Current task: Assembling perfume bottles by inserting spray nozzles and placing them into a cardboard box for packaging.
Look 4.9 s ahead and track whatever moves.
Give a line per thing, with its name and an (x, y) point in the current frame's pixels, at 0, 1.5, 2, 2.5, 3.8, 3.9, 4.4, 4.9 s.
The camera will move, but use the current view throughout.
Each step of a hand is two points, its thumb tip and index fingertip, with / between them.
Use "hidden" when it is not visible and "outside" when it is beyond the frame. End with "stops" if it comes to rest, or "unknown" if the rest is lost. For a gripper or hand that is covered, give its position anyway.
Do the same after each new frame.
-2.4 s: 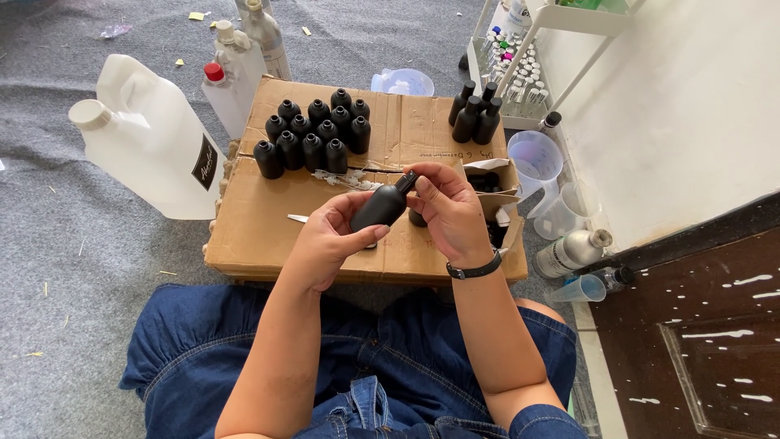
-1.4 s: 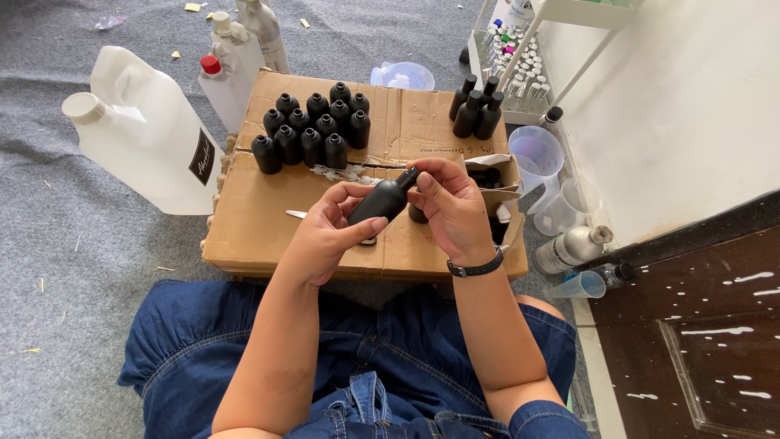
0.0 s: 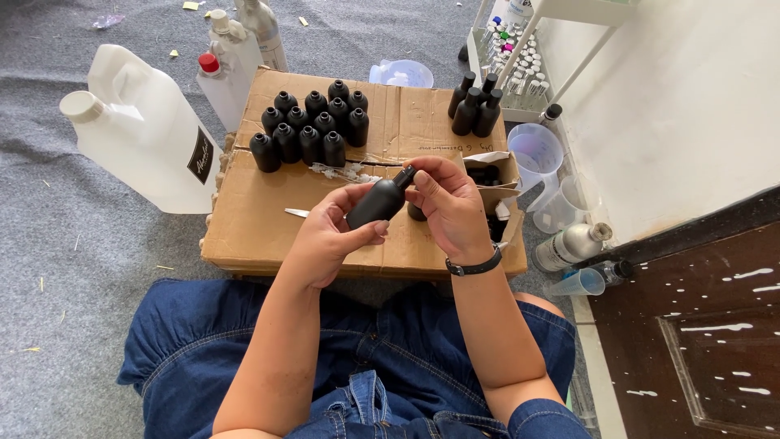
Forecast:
left hand: (383, 226)/(374, 190) (370, 206)/(370, 182) (381, 223)/(370, 184) (371, 209)/(371, 180) (384, 220)/(379, 186) (370, 203)/(380, 185) (386, 228)/(377, 190) (372, 211)/(378, 189)

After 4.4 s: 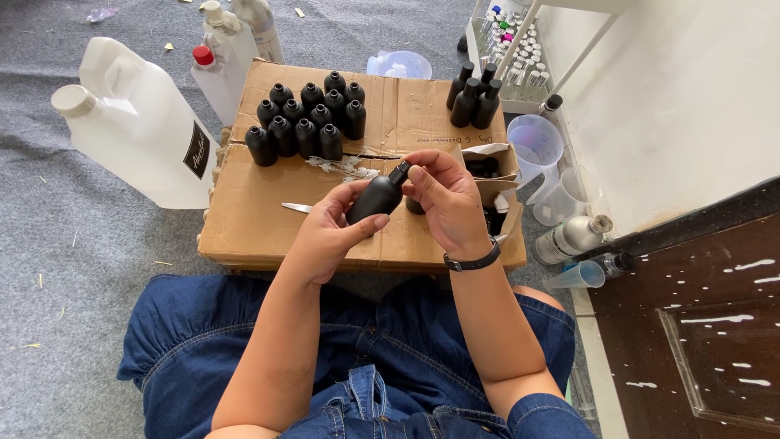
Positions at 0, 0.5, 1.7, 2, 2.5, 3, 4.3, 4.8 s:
black perfume bottle with spray nozzle: (375, 199) (382, 203) (369, 190) (377, 193) (352, 186) (335, 193) stops
left hand: (384, 222)/(375, 184) (370, 205)/(376, 182) (375, 199)/(358, 177) (370, 199)/(352, 178) (358, 199)/(338, 177) (351, 201)/(326, 178) stops
right hand: (417, 168)/(411, 159) (419, 168)/(412, 158) (354, 226)/(387, 135) (367, 206)/(397, 135) (413, 167)/(428, 130) (512, 137)/(518, 116) (484, 181)/(478, 178) (469, 134)/(477, 111)

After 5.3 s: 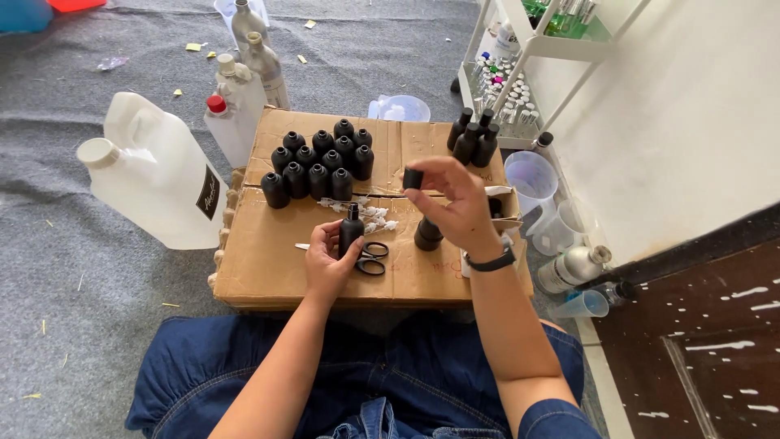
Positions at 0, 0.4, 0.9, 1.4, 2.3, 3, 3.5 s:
black perfume bottle with spray nozzle: (351, 233) (328, 226) (371, 220) (377, 236) (386, 235) stops
black bottle cap: (412, 179) (420, 190) (416, 196) (404, 205) (400, 196) stops
left hand: (363, 242)/(340, 225) (329, 226)/(319, 219) (361, 212)/(369, 204) (366, 224)/(374, 220) (372, 224)/(384, 219) stops
right hand: (405, 196)/(411, 161) (411, 198)/(425, 199) (405, 208)/(421, 188) (406, 215)/(417, 174) (376, 262)/(405, 179) (374, 268)/(400, 182) (376, 265)/(400, 187)

